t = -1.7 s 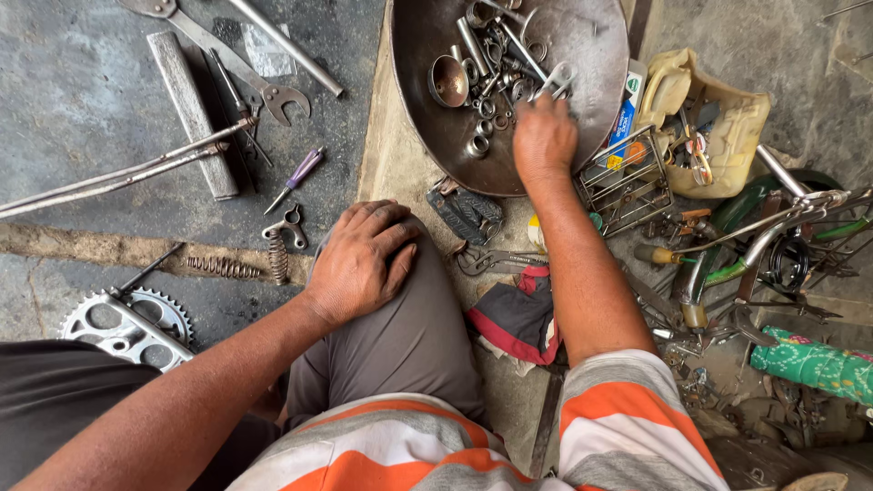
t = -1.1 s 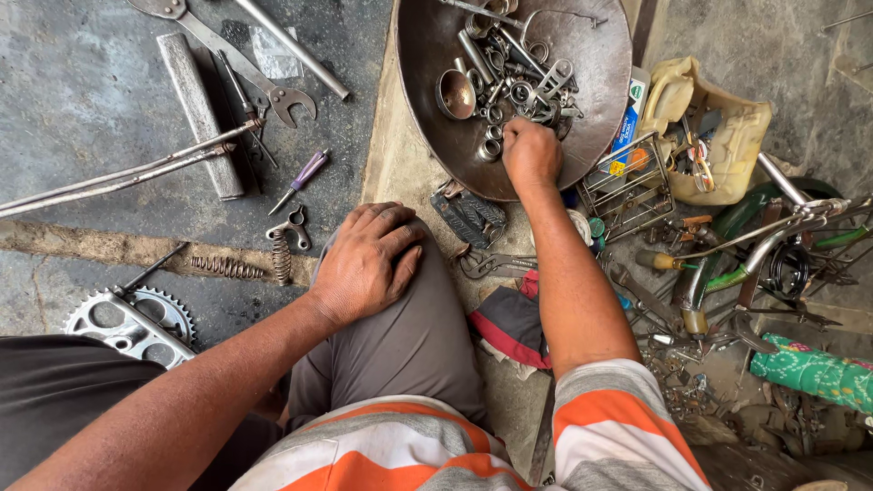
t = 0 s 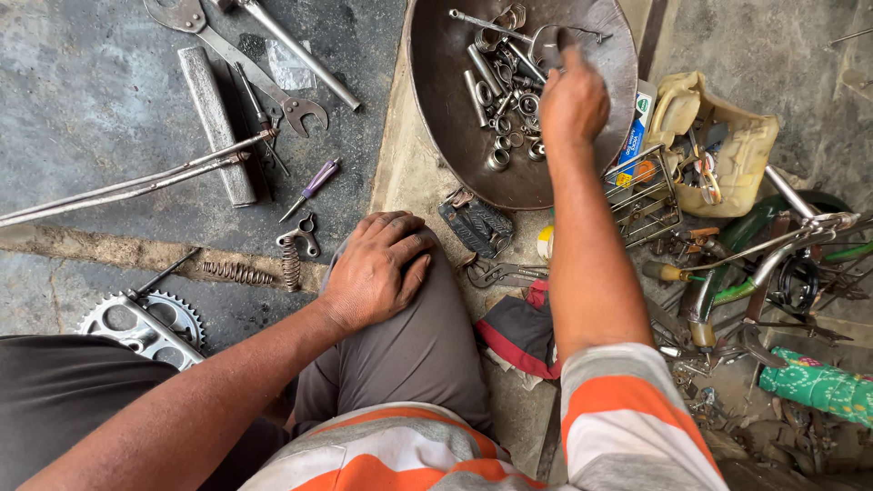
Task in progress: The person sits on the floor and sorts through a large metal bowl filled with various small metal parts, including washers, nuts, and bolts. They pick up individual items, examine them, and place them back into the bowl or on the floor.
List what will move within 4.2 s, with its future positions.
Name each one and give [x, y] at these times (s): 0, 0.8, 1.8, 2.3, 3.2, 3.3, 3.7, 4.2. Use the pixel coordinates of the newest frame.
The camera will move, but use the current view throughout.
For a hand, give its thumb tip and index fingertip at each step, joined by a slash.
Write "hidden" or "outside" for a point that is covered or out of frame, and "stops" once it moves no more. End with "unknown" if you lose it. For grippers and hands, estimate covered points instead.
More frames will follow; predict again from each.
short steel tube: [476, 98] [474, 110] [521, 265] [512, 230] stops
left hand: [426, 262]/[431, 240] [431, 259]/[436, 238] [419, 253]/[425, 233] [412, 249]/[419, 229] [412, 249]/[419, 230] [414, 249]/[420, 229] [416, 253]/[422, 232] [418, 257]/[424, 237]
right hand: [542, 64]/[555, 46] [463, 107]/[482, 84] [528, 224]/[538, 233] [504, 225]/[508, 233] [491, 264]/[498, 250] [498, 267]/[507, 251] [504, 247]/[510, 237] [485, 134]/[502, 109]

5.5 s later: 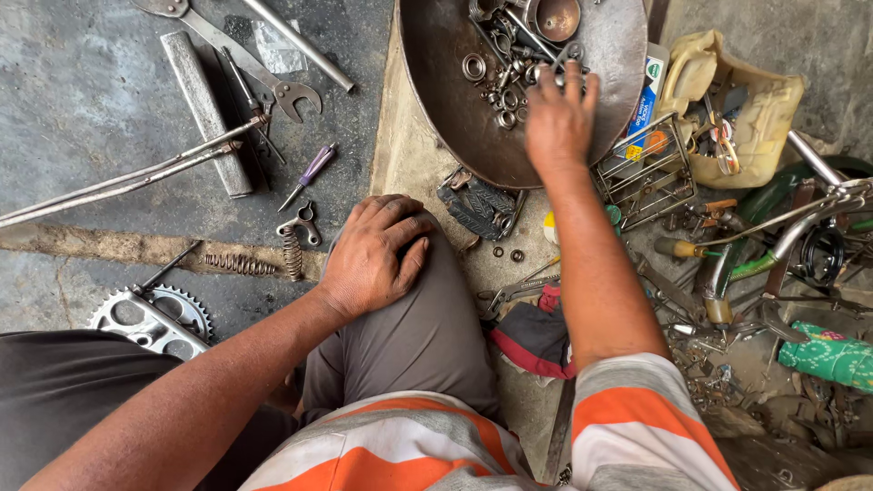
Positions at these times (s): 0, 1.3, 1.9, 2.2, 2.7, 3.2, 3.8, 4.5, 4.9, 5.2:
small flat multi-hole spanner: [566, 57] [574, 17] [582, 10] stops
right hand: [534, 98]/[529, 88] [555, 66]/[553, 56] [510, 68]/[519, 52] [511, 80]/[519, 79] [575, 85]/[591, 76] [532, 122]/[559, 104] [566, 100]/[563, 86] [586, 81]/[589, 81] [546, 94]/[545, 74] [563, 108]/[571, 94]

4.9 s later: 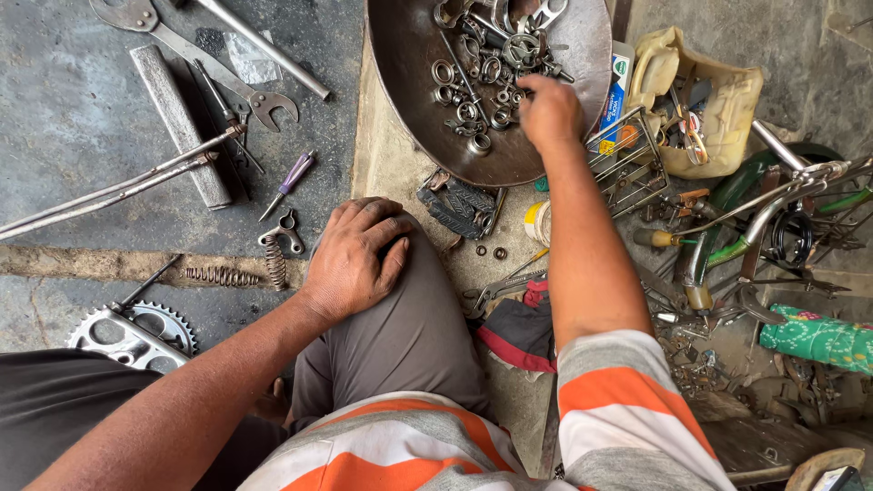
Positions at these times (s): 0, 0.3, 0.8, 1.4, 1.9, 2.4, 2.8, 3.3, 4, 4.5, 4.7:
right hand: [521, 95]/[518, 76] [538, 108]/[545, 94] [519, 129]/[528, 121] [503, 112]/[505, 111] [484, 94]/[491, 91] [500, 84]/[496, 92] [489, 75]/[484, 60] [498, 107]/[502, 104] [488, 117]/[490, 117] [463, 128]/[456, 125] [484, 98]/[480, 89]

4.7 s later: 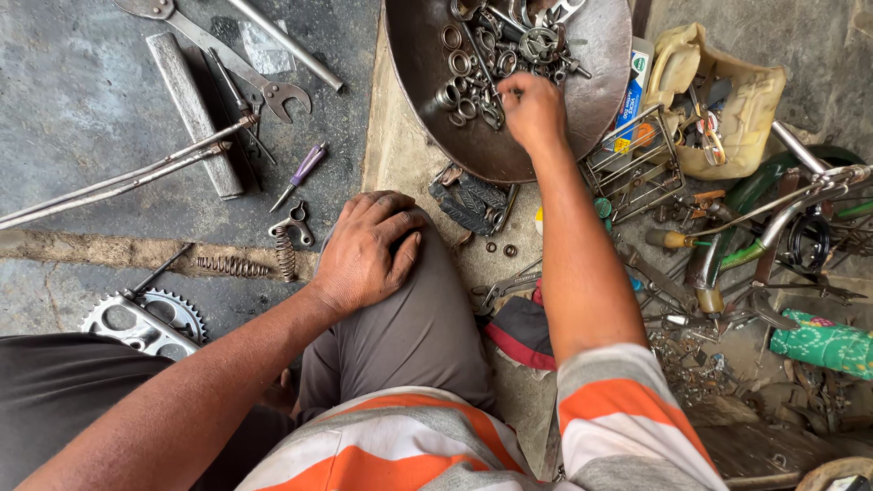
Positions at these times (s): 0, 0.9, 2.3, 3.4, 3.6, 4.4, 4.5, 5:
left hand: [415, 239]/[422, 219] [431, 241]/[430, 209] [274, 202]/[267, 197] [346, 162]/[370, 198] [305, 156]/[310, 181] [231, 210]/[228, 201] [234, 208]/[231, 203] [442, 241]/[425, 223]
right hand: [498, 92]/[494, 83] [473, 227]/[472, 218] [519, 234]/[514, 222] [367, 233]/[375, 205] [413, 229]/[420, 202] [510, 227]/[515, 218] [519, 198]/[524, 190] [527, 62]/[536, 8]

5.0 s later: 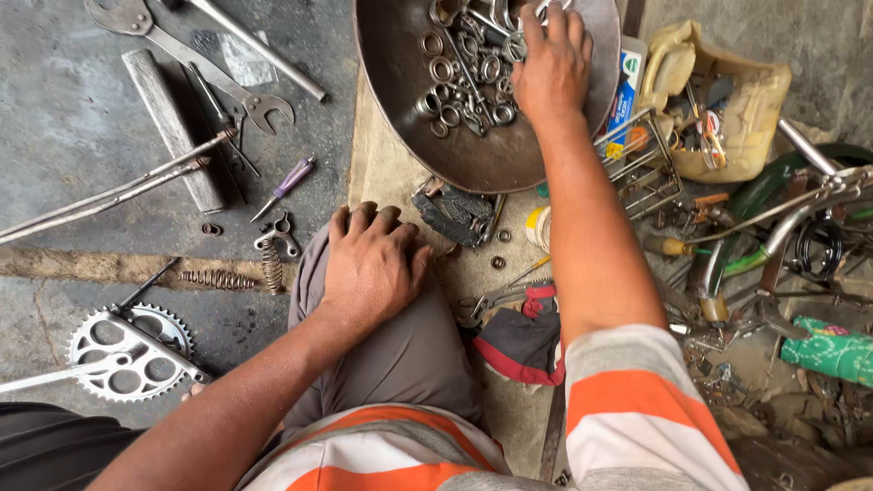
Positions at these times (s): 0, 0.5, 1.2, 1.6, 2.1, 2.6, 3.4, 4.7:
long thin steel bolt: [467, 71] [467, 71] [467, 71] [499, 87] [491, 97] stops
right hand: [518, 65]/[524, 9] [539, 33]/outside [527, 94]/[525, 71] [508, 158]/[505, 144] [524, 121]/[519, 91] [522, 121]/[532, 93] [525, 110]/[510, 93] [496, 105]/[499, 98]

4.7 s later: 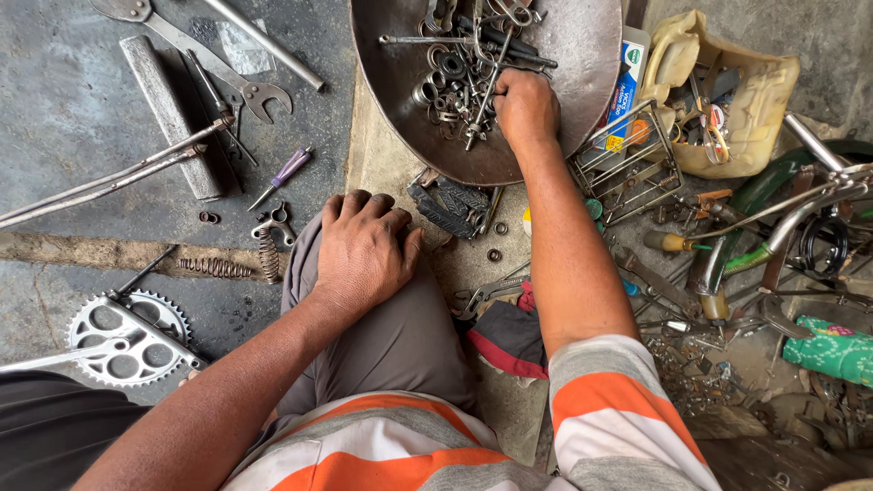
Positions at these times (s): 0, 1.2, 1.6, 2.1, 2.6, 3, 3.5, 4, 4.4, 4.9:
right hand: [497, 97]/[500, 90] [528, 78]/[517, 78] [542, 79]/[537, 76] [520, 92]/[526, 82] [534, 88]/[533, 70] [539, 58]/[543, 74] [541, 76]/[533, 59] [551, 74]/[539, 58] [568, 67]/[547, 66] [438, 75]/[433, 51]

